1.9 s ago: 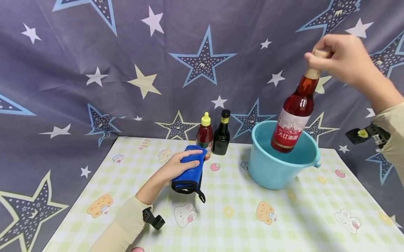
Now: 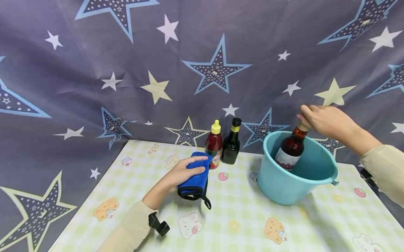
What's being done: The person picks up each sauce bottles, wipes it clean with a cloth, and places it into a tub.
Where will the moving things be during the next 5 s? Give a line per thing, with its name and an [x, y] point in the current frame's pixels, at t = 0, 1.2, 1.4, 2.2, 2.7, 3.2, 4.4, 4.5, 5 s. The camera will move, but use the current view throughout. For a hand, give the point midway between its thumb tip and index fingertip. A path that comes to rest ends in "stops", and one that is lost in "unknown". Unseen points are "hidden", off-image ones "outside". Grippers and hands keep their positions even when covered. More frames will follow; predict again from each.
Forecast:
folded blue cloth: [195, 176] [192, 167] [191, 166] [190, 167] [190, 167] [190, 167] [192, 162] [193, 162] [196, 161]
small dark soy sauce bottle: [231, 145] [231, 145] [231, 145] [231, 144] [230, 145] [231, 145] [228, 162] [227, 162] [222, 168]
left hand: [201, 161] [195, 152] [195, 150] [194, 152] [193, 152] [193, 151] [196, 147] [197, 147] [200, 147]
right hand: [296, 119] [271, 89] [249, 88] [224, 121] [228, 122] [229, 119] [226, 139] [224, 141] [216, 148]

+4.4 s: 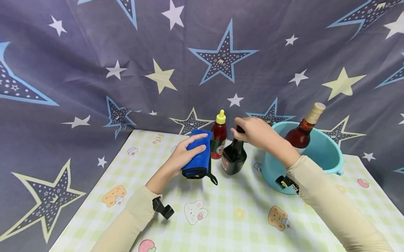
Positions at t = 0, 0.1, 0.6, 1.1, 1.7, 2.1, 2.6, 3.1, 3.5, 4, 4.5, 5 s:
folded blue cloth: [198, 154] [198, 154] [201, 153] [205, 151] [209, 148] [212, 150] [212, 150] [213, 152] [212, 155] [211, 157] [206, 163] [202, 173]
small dark soy sauce bottle: [234, 154] [233, 154] [228, 159] [226, 160] [227, 160] [230, 159] [230, 159] [231, 159] [230, 161] [230, 160] [227, 160] [226, 160]
left hand: [201, 139] [202, 139] [205, 138] [208, 136] [212, 134] [216, 137] [216, 137] [217, 140] [216, 142] [216, 145] [212, 152] [208, 164]
right hand: [232, 131] [230, 133] [222, 140] [218, 140] [218, 133] stops

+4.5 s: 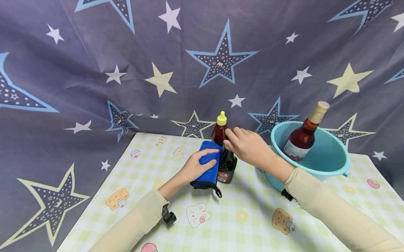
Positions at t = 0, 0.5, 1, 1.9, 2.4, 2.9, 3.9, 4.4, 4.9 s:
folded blue cloth: [207, 165] [204, 175] [201, 168] [215, 149] [216, 150] [214, 156] [205, 165] [203, 170] [202, 172]
left hand: [213, 154] [210, 165] [207, 158] [217, 135] [218, 137] [218, 145] [212, 156] [211, 162] [210, 162]

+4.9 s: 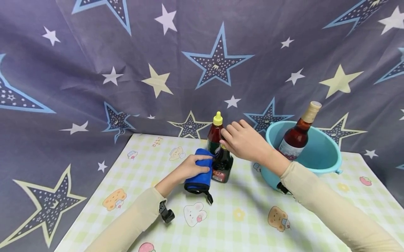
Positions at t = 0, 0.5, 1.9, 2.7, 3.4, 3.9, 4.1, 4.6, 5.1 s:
folded blue cloth: [199, 172] [195, 165] [197, 162] [205, 151] [209, 156] [206, 160] [204, 161] [201, 149] [206, 156]
left hand: [207, 162] [202, 154] [202, 150] [207, 137] [211, 142] [209, 148] [208, 148] [200, 136] [206, 143]

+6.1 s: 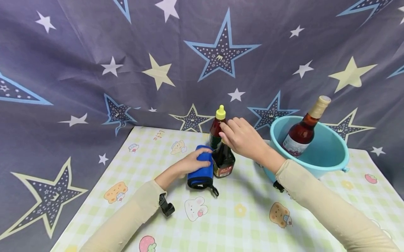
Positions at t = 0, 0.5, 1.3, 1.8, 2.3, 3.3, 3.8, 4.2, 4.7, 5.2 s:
folded blue cloth: [201, 167] [201, 168] [206, 142] [209, 151] [205, 155] [198, 167] [208, 146] [215, 156] [212, 157] [206, 163]
left hand: [207, 156] [206, 158] [205, 125] [210, 134] [212, 144] [206, 156] [208, 130] [212, 137] [211, 141] [206, 148]

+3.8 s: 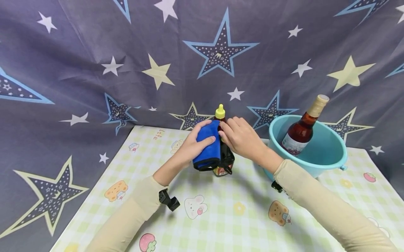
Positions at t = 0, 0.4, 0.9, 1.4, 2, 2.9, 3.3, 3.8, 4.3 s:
folded blue cloth: [207, 145] [214, 154] [211, 156] [206, 162] [204, 169] [203, 141] [208, 148] [205, 151] [201, 155]
left hand: [208, 129] [212, 136] [210, 140] [206, 147] [205, 156] [206, 125] [215, 135] [214, 143] [211, 148]

